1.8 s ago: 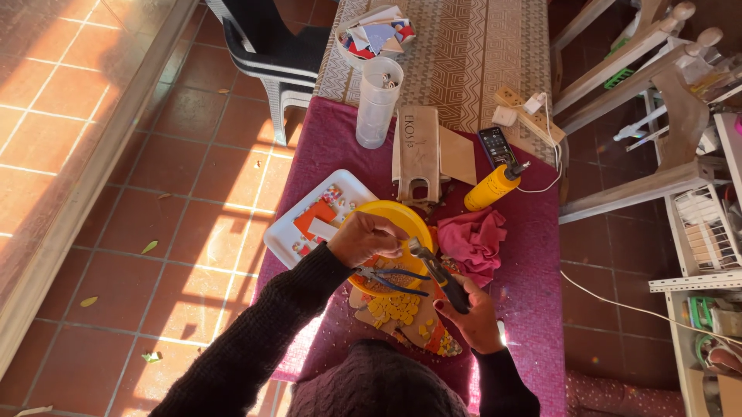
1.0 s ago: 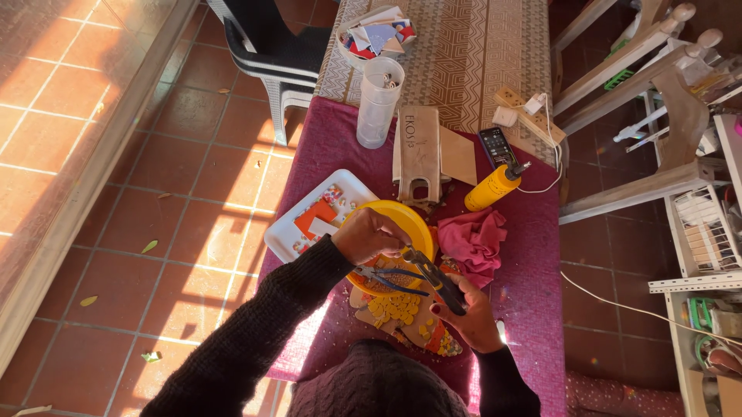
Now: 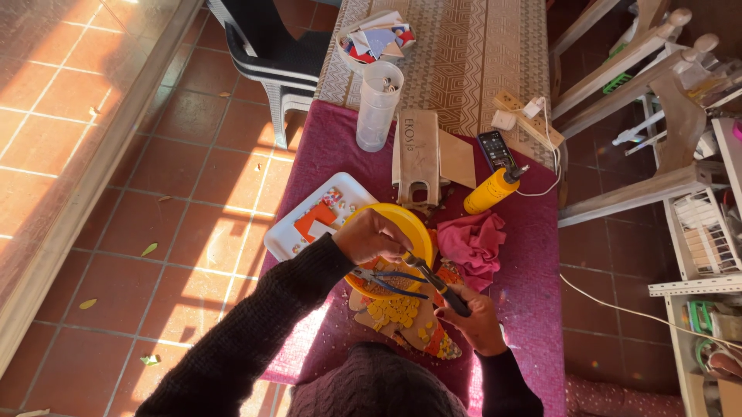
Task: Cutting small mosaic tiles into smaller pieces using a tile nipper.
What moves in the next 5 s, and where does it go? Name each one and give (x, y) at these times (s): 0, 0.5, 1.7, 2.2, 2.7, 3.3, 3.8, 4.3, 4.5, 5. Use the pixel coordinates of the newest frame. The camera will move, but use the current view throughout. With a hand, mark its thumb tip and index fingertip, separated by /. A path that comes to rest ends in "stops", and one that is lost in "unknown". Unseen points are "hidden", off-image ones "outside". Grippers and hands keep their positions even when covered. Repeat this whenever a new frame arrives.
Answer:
left hand: (399, 251)/(409, 247) (401, 248)/(406, 245) (399, 246)/(405, 244) (398, 247)/(405, 244) (400, 250)/(411, 239) (402, 244)/(411, 232) (403, 245)/(409, 238) (402, 247)/(409, 240) stops

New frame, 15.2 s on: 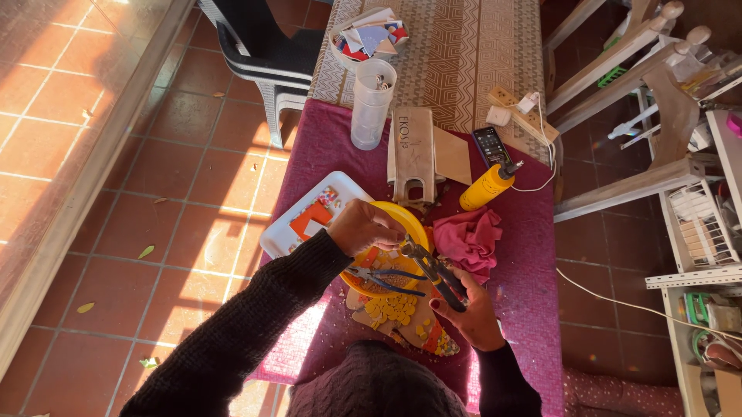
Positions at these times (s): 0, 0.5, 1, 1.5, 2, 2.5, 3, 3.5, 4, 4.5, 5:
black-handled tile nipper: (434, 272) (433, 275) (433, 276) (431, 277) (452, 273) (466, 273) (490, 276) (470, 264) (432, 273) stops
left hand: (397, 239)/(402, 237) (397, 240)/(402, 240) (397, 244)/(402, 242) (394, 247)/(398, 247) (389, 227)/(394, 235) (385, 225)/(388, 220) (407, 246)/(403, 245) (398, 229)/(402, 228) (384, 242)/(391, 226) (383, 247)/(392, 232) (379, 248)/(390, 237)
right hand: (430, 304)/(438, 273) (432, 306)/(440, 272) (431, 309)/(437, 276) (430, 312)/(435, 279) (450, 303)/(449, 293) (457, 300)/(457, 289) (462, 293)/(459, 287) (461, 288)/(459, 279) (428, 303)/(437, 281) stops

